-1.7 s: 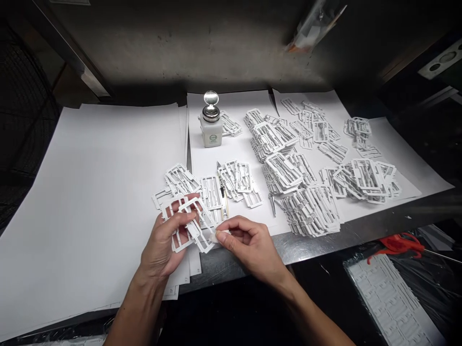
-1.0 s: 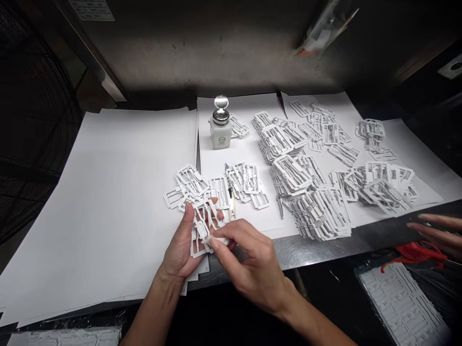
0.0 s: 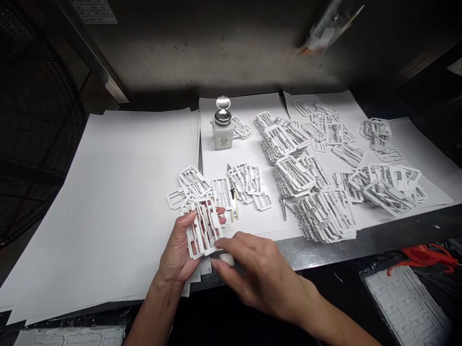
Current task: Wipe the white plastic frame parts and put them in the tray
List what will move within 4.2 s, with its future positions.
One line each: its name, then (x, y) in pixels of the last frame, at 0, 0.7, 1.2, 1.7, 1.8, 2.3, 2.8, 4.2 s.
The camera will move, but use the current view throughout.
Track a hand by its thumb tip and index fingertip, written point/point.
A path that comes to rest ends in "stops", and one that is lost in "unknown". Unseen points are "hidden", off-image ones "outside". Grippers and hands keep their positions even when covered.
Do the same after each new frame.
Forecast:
white cotton wad: (226, 259) (236, 208) hidden hidden hidden (245, 217) hidden hidden
stack of white plastic frames: (199, 234) (205, 239) (207, 252) stops
white plastic frame: (208, 227) (206, 236) (209, 248) stops
left hand: (198, 211)/(212, 206) (200, 216)/(217, 214) (211, 223)/(227, 236) (213, 225)/(229, 239) (213, 225)/(228, 238) (211, 224)/(227, 235) (214, 226)/(230, 239) (213, 224)/(226, 236)
right hand: (222, 258)/(218, 250) (233, 208)/(230, 208) (234, 219)/(230, 225) (234, 220)/(239, 229) (232, 221)/(238, 228) (242, 220)/(236, 223) (236, 223)/(242, 231) (238, 225)/(242, 234)

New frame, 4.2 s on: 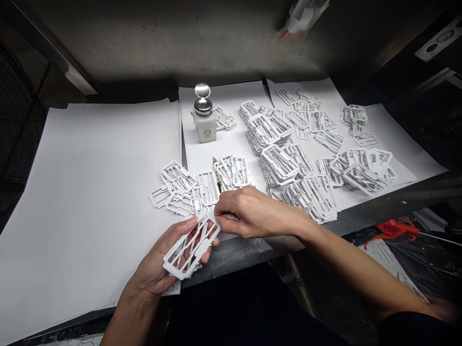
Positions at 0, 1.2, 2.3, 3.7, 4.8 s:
white cotton wad: hidden hidden (200, 248) hidden (220, 216)
stack of white plastic frames: (191, 250) (192, 252) (184, 237) (182, 233) (166, 220)
white plastic frame: (192, 246) (192, 248) (191, 228) (194, 214) hidden
white plastic frame: (208, 188) (208, 188) (208, 188) (208, 188) (205, 197)
left hand: (199, 219)/(213, 230) (200, 221)/(215, 233) (185, 210)/(197, 200) (176, 202)/(191, 190) (183, 206)/(182, 196)
right hand: (223, 218)/(229, 226) (223, 209)/(233, 218) (198, 254)/(189, 253) (214, 235)/(200, 224) (218, 199)/(221, 201)

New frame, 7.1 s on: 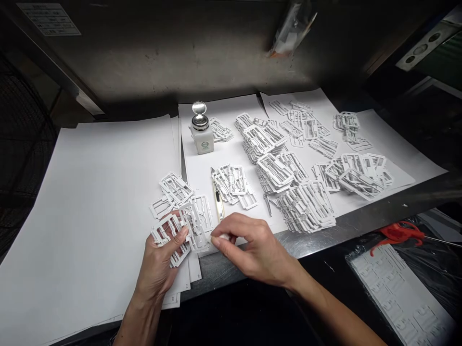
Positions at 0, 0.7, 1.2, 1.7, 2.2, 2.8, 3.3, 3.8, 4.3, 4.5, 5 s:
white cotton wad: (222, 238) (218, 231) (215, 244) (217, 229) (224, 226) (226, 203) (217, 251) (208, 251) (193, 207) (210, 208) (197, 237)
stack of white plastic frames: (170, 238) (167, 237) (162, 237) (161, 237) (158, 235) (161, 237) (167, 242) (177, 246) stops
white plastic frame: (192, 226) (188, 225) (181, 225) (189, 222) (190, 221) (195, 223) (197, 225) (178, 235) stops
left hand: (189, 227)/(180, 208) (183, 225)/(173, 205) (179, 224)/(170, 204) (181, 224)/(170, 211) (181, 226)/(170, 213) (185, 229)/(175, 216) (183, 224)/(182, 213) (170, 222)/(189, 216) (167, 222)/(189, 218) (167, 219)/(191, 214) (168, 220)/(184, 212)
right hand: (216, 240)/(209, 239) (212, 235)/(206, 231) (212, 249)/(207, 250) (217, 233)/(210, 230) (221, 226)/(215, 224) (220, 205)/(217, 207) (213, 237)/(218, 250) (202, 254)/(199, 252) (190, 210)/(184, 207) (208, 210)/(203, 207) (196, 238)/(189, 236)

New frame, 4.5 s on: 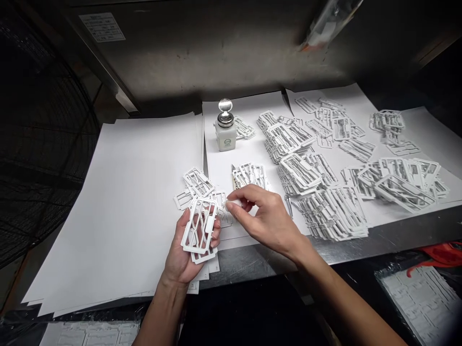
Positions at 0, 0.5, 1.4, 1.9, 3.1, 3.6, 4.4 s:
white cotton wad: (234, 204) (221, 230) (222, 251) (228, 240) (227, 244) (245, 217) (242, 235)
stack of white plastic frames: (202, 238) (202, 238) (199, 235) (183, 236) (203, 214) (193, 223) (191, 232)
white plastic frame: (223, 209) (223, 209) (223, 209) (223, 209) (218, 209) (219, 219) (218, 229)
left hand: (192, 211)/(214, 209) (192, 211)/(207, 206) (190, 213)/(205, 206) (187, 215)/(195, 205) (212, 214)/(207, 202) (215, 219)/(208, 206) (212, 231)/(204, 212)
right hand: (232, 206)/(227, 203) (221, 232)/(214, 229) (221, 254)/(213, 251) (217, 244)/(214, 248) (227, 231)/(226, 221) (244, 215)/(240, 212) (241, 233)/(233, 234)

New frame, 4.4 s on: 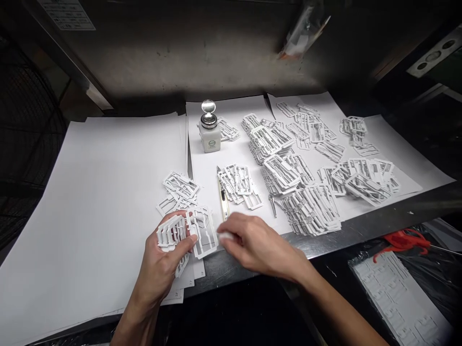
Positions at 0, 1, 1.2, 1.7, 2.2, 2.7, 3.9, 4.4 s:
white cotton wad: (226, 236) (232, 202) (221, 216) (212, 243) (222, 253) (215, 257) (188, 211) (193, 215)
stack of white plastic frames: (173, 237) (174, 236) (173, 236) (173, 235) (171, 238) (171, 242) (179, 259) (180, 257)
white plastic frame: (202, 232) (203, 231) (202, 230) (200, 226) (199, 228) (198, 229) (173, 252) (173, 251)
left hand: (196, 234)/(187, 215) (196, 234)/(187, 215) (196, 233)/(187, 213) (196, 228)/(186, 213) (193, 229)/(185, 213) (179, 219)/(184, 209) (168, 229)/(186, 230) (172, 223)/(191, 230)
right hand: (225, 234)/(218, 236) (225, 201)/(221, 200) (221, 221)/(215, 221) (212, 245)/(206, 241) (221, 238)/(222, 249) (213, 240)/(219, 256) (185, 215)/(177, 212) (190, 218)/(184, 217)

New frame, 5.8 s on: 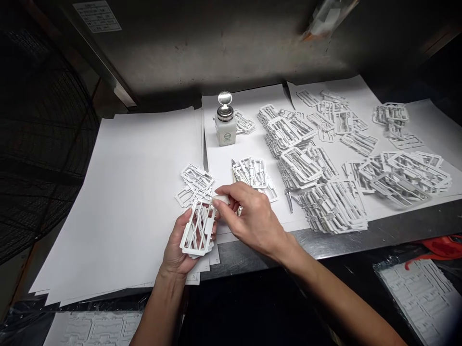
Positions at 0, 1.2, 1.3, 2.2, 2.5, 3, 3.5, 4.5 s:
white cotton wad: (221, 200) (200, 234) (194, 235) (216, 240) (200, 260) (220, 220) (225, 254) (216, 210)
stack of white plastic frames: (200, 234) (196, 231) (195, 230) (189, 227) (181, 229) (169, 231) (190, 235) (190, 233)
white plastic frame: (198, 227) (200, 219) (198, 218) (208, 215) (185, 226) hidden hidden hidden
white plastic frame: hidden (212, 203) (212, 203) (212, 203) (212, 203) (202, 207) (197, 232) (204, 234)
left hand: (193, 209)/(208, 209) (189, 210)/(203, 207) (189, 210)/(202, 206) (179, 205)/(195, 197) (163, 210)/(187, 199) (167, 217)/(175, 204) (180, 219)/(199, 204) (187, 222)/(194, 208)
right hand: (219, 203)/(215, 196) (200, 238)/(193, 235) (196, 243)/(191, 241) (213, 240)/(218, 251) (197, 234)/(203, 253) (215, 205)/(221, 209) (208, 234)/(216, 241) (216, 217)/(208, 206)

